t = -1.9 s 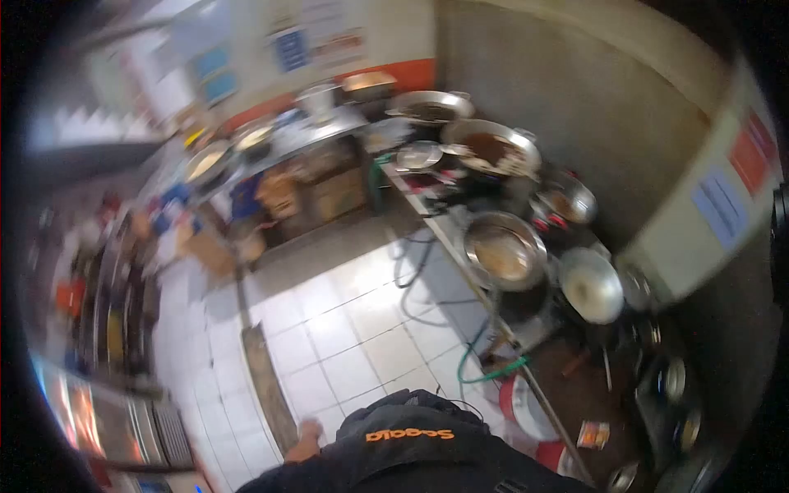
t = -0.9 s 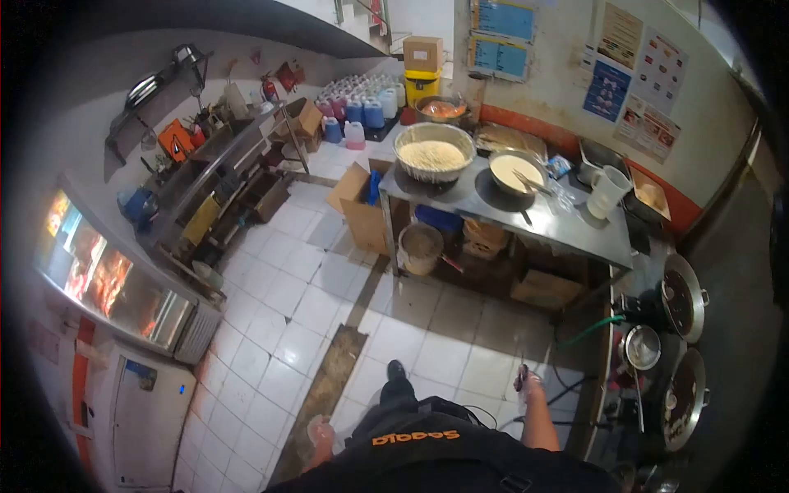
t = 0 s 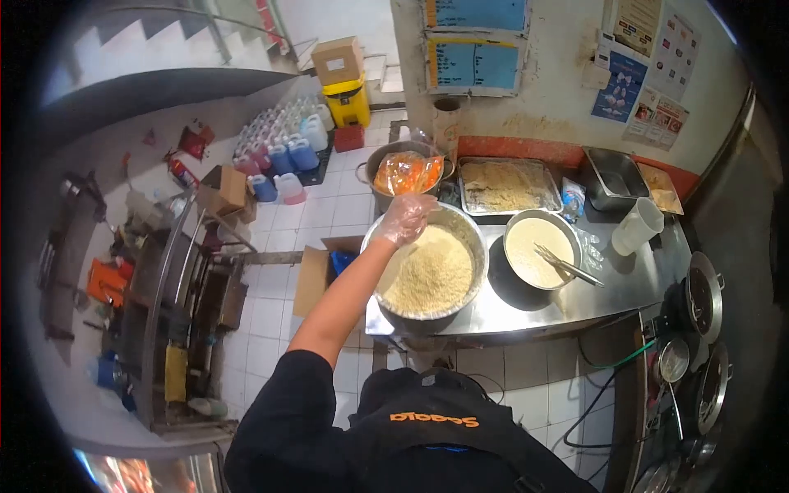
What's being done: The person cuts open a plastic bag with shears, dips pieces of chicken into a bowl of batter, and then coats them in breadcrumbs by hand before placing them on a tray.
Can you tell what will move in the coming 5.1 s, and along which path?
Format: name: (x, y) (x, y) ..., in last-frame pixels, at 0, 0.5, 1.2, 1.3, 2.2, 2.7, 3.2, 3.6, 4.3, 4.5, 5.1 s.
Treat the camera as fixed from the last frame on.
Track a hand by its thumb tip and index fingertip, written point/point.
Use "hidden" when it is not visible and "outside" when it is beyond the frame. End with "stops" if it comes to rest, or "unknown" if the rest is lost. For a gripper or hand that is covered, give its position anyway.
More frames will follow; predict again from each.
black-handled shears: hidden hidden hidden (428, 458) (425, 473) (489, 390) (477, 359) (482, 333) (476, 293) (464, 237) (430, 156)
plastic bag of marinated chicken: (408, 173) (406, 178) (394, 161) (392, 153) (407, 172) (405, 169) (411, 179) (409, 179) (404, 172) (398, 167) (396, 171)
left hand: (420, 213)/(434, 206) (434, 171)/(437, 172) (411, 129)/(412, 125) (397, 117)/(397, 114) (425, 139)/(425, 135) (430, 127)/(427, 127) (434, 141)/(434, 137) (428, 141)/(424, 140) (419, 140)/(419, 138) (410, 143)/(412, 143) (402, 143)/(409, 145)
right hand: (512, 421)/(508, 428) (455, 462)/(444, 464) (423, 458)/(411, 459) (434, 457)/(422, 459) (420, 469)/(410, 465) (492, 387)/(501, 389) (464, 363)/(483, 361) (473, 335)/(492, 330) (459, 308)/(478, 299) (456, 259)/(478, 247) (441, 168)/(440, 158)

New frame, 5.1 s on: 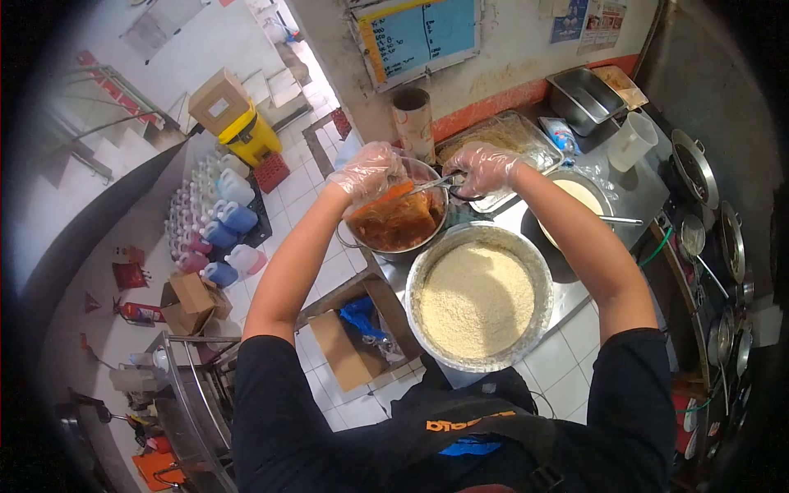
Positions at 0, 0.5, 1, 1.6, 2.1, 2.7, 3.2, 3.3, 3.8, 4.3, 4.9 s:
black-handled shears: (439, 184) (433, 179) (416, 174) (370, 202) (530, 254) (562, 320) (555, 300) (548, 296) stops
plastic bag of marinated chicken: (394, 217) (396, 215) (392, 216) (390, 219) (386, 209) (396, 210) (403, 209) (401, 211) (398, 209) (412, 202) (395, 204)
orange strip of plastic bag: hidden hidden hidden (367, 168) (324, 187) hidden hidden hidden hidden hidden hidden
marinated chicken piece: hidden hidden hidden hidden hidden hidden hidden hidden hidden (392, 168) (379, 176)
metal whisk: (616, 221) (616, 221) (616, 221) (616, 221) (616, 221) (616, 221) (616, 221) (616, 221) (616, 221) (621, 200) (631, 203)
left hand: (385, 179)/(395, 177) (395, 175)/(395, 175) (392, 170)/(391, 170) (368, 150)/(366, 153) (299, 181)/(307, 182) (375, 167)/(377, 159) (394, 179)/(382, 170) (395, 179)/(382, 170) (384, 174)/(381, 167) (399, 167)/(391, 162) (376, 177)/(359, 176)
right hand: (463, 194)/(450, 179) (452, 182)/(437, 174) (425, 189)/(415, 174) (380, 208)/(377, 195) (541, 274)/(539, 248) (563, 328)/(570, 315) (560, 306)/(564, 298) (564, 315)/(568, 307) (609, 287)/(614, 279) (619, 196)/(617, 196) (613, 203)/(614, 200)

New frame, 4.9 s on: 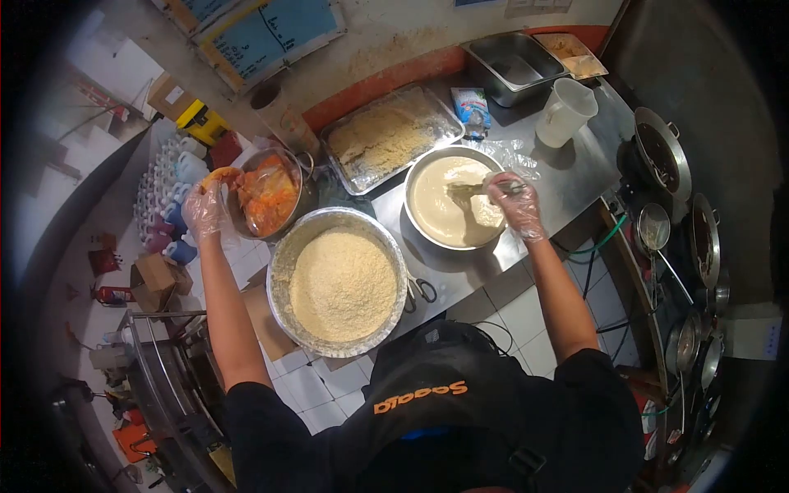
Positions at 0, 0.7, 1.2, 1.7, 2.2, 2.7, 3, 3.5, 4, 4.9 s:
marinated chicken piece: (223, 177) (209, 235) (240, 273) (339, 294) (364, 300) (369, 298) (371, 294) (377, 292) (369, 302) (381, 301)
metal whisk: (481, 189) (472, 205) (487, 197) (520, 173) (509, 177) (503, 179) (498, 181) (543, 122) (604, 100) (593, 101)
left hand: (215, 181)/(211, 179) (203, 243)/(201, 236) (234, 284)/(229, 272) (336, 310)/(327, 296) (363, 318)/(350, 307) (368, 315)/(355, 306) (370, 310)/(357, 302) (380, 310)/(364, 300) (370, 320)/(353, 312) (383, 314)/(365, 306)
right hand: (494, 186)/(498, 182) (500, 196)/(505, 191) (512, 197)/(516, 192) (561, 161)/(553, 162) (548, 160)/(539, 166) (539, 158)/(535, 169) (536, 160)/(532, 170) (582, 131)/(575, 140) (629, 80)/(624, 92) (504, 161)/(507, 144)

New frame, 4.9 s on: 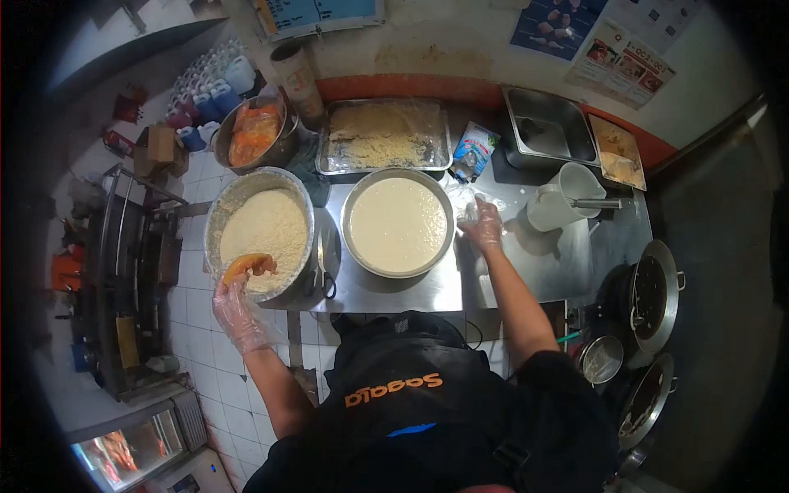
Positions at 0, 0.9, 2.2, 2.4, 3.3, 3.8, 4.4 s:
marinated chicken piece: (249, 265) (255, 281) (168, 301) (179, 287) (352, 237) (350, 231) (337, 233)
large metal bowl of breadcrumbs: (259, 234) (259, 234) (271, 241) (319, 223) (513, 299) (510, 273) (511, 262)
crumpled clear plastic: (467, 205) (470, 135) stops
left hand: (241, 275)/(238, 262) (242, 286)/(243, 281) (158, 313)/(162, 308) (165, 297)/(170, 292) (339, 233)/(352, 232) (330, 225)/(342, 222) (324, 226)/(341, 226)
right hand: (468, 213)/(481, 199) (456, 184)/(460, 180) (314, 281)/(312, 278) (369, 282)/(372, 276) (516, 360)/(518, 353) (512, 331)/(515, 324) (516, 319)/(509, 314)

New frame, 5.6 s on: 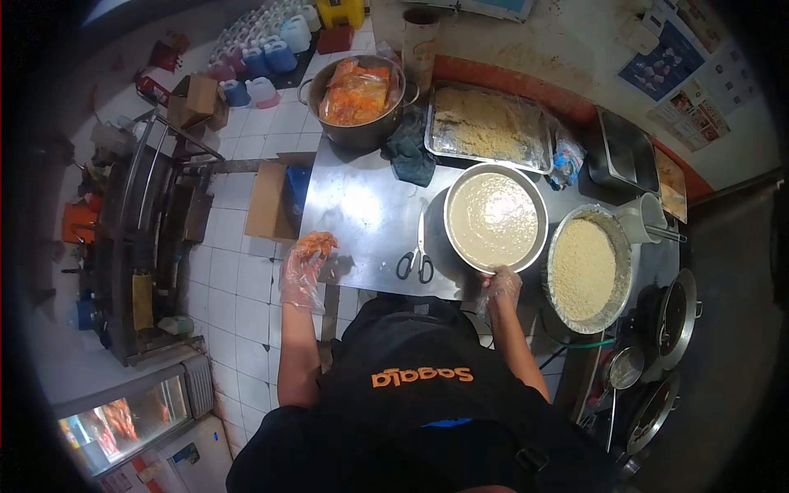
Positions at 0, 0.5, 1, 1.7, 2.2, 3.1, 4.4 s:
marinated chicken piece: (317, 244) (301, 244) (287, 249) (277, 256) (286, 272) (288, 273) (280, 286)
metal bowl of batter: (496, 218) (459, 223) (419, 218) (397, 212) stops
sheet of cling film: (489, 128) (489, 128) (489, 128) (513, 132) (556, 122) (561, 127) (561, 127)
left hand: (306, 248)/(312, 239) (290, 248)/(298, 237) (275, 254)/(283, 244) (261, 264)/(270, 254) (270, 286)/(273, 275) (272, 283)/(277, 274) (271, 298)/(277, 282)
right hand: (495, 266)/(493, 265) (463, 272)/(460, 272) (431, 266)/(428, 269) (524, 158)/(526, 155) (534, 100)/(537, 105) (485, 116)/(497, 118) (490, 123)/(494, 120)

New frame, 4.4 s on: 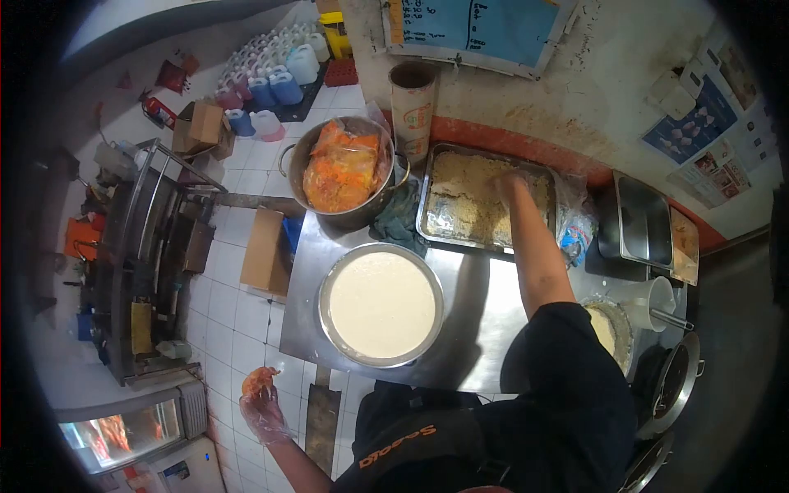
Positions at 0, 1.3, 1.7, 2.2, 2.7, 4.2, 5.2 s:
breaded chicken cutlet: (518, 185) (490, 173) (515, 176) (525, 174) (531, 175) hidden hidden
breaded chicken cutlet: hidden hidden hidden (506, 188) (506, 188) (512, 187) (570, 191)
right hand: (493, 193)/(498, 188) (503, 174)/(500, 176) (524, 188)/(528, 179) (527, 182)/(532, 173) (536, 179)/(542, 173) (501, 191)/(517, 191) (580, 184)/(576, 182)

